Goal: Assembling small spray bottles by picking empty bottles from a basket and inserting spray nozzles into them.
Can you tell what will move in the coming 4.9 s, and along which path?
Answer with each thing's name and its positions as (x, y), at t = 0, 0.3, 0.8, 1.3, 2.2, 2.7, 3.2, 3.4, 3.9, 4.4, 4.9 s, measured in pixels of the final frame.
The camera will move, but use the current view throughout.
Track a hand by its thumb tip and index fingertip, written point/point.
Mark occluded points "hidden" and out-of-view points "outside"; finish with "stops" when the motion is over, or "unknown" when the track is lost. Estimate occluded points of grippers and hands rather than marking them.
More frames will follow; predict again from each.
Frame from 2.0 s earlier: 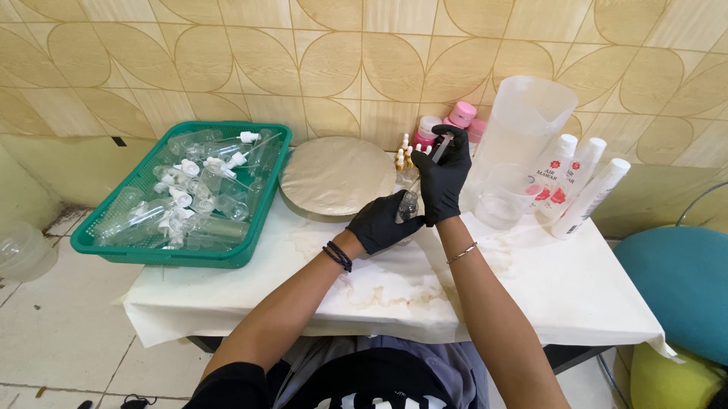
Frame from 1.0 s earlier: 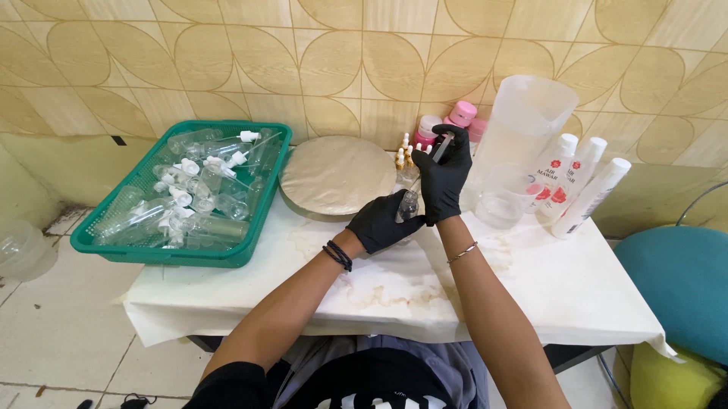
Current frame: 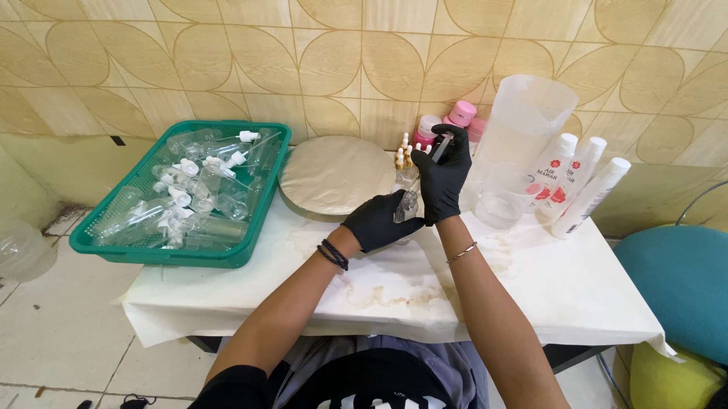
left hand: (427, 222)/(414, 203) (394, 213)/(383, 208) (357, 310)/(346, 319) (273, 365)/(264, 372) (315, 350)/(307, 354) (397, 180)/(390, 167) (422, 224)/(410, 199) (423, 223)/(411, 200) (420, 221)/(409, 200) (422, 219)/(409, 191) (420, 220)/(408, 189)
right hand: (408, 150)/(436, 127) (410, 151)/(437, 128) (409, 145)/(439, 121) (405, 146)/(443, 112) (404, 147)/(434, 124) (407, 148)/(437, 124) (407, 147)/(438, 125) (405, 149)/(434, 127) (408, 148)/(439, 122) (396, 151)/(433, 114) (403, 149)/(432, 119)

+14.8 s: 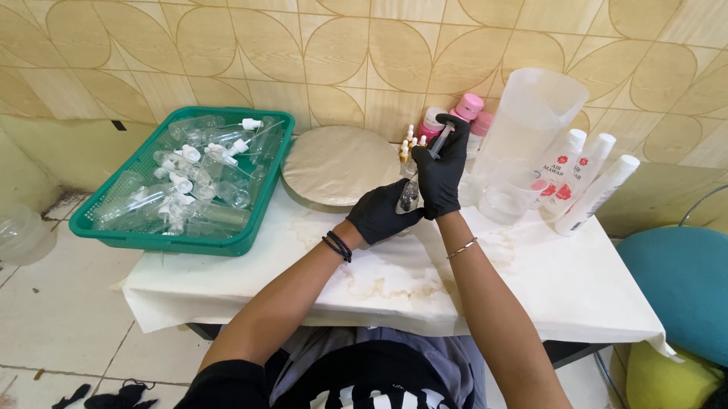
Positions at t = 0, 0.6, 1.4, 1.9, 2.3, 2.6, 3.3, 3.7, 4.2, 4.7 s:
left hand: (425, 214)/(413, 195) (424, 212)/(412, 197) (425, 213)/(411, 197) (424, 213)/(412, 196) (424, 213)/(411, 195) (428, 209)/(413, 178) (425, 198)/(416, 172) (423, 197)/(414, 177) (416, 191)/(406, 176) (415, 190)/(406, 178)
right hand: (413, 147)/(442, 117) (411, 146)/(441, 117) (410, 145)/(441, 115) (413, 146)/(442, 115) (413, 145)/(441, 116) (412, 145)/(440, 114) (407, 142)/(436, 109) (409, 143)/(437, 110) (406, 147)/(433, 110) (396, 241)/(422, 202)

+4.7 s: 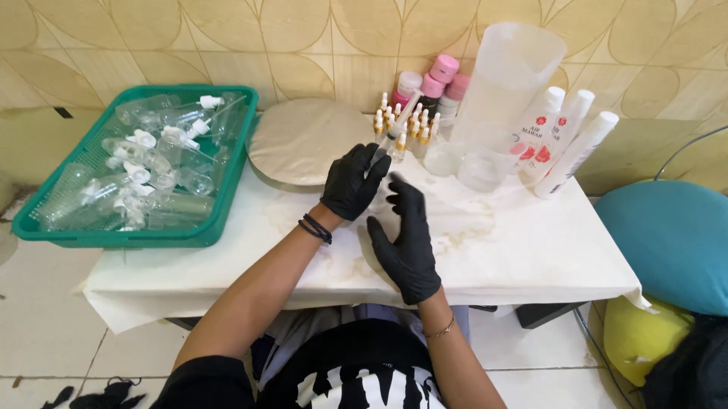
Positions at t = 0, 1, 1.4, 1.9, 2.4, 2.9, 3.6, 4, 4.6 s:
clear plastic syringe: (396, 127) (399, 119) (401, 120) (401, 121) (401, 122) (402, 125) (394, 114) (400, 113) (405, 116)
right hand: (371, 216)/(395, 173) (473, 310)/(491, 310) (472, 305)/(483, 310) (476, 305)/(490, 292) (479, 351)/(455, 339) (439, 155)/(437, 84) (374, 111)/(400, 57) (380, 101)/(414, 57) (387, 102)/(416, 77)

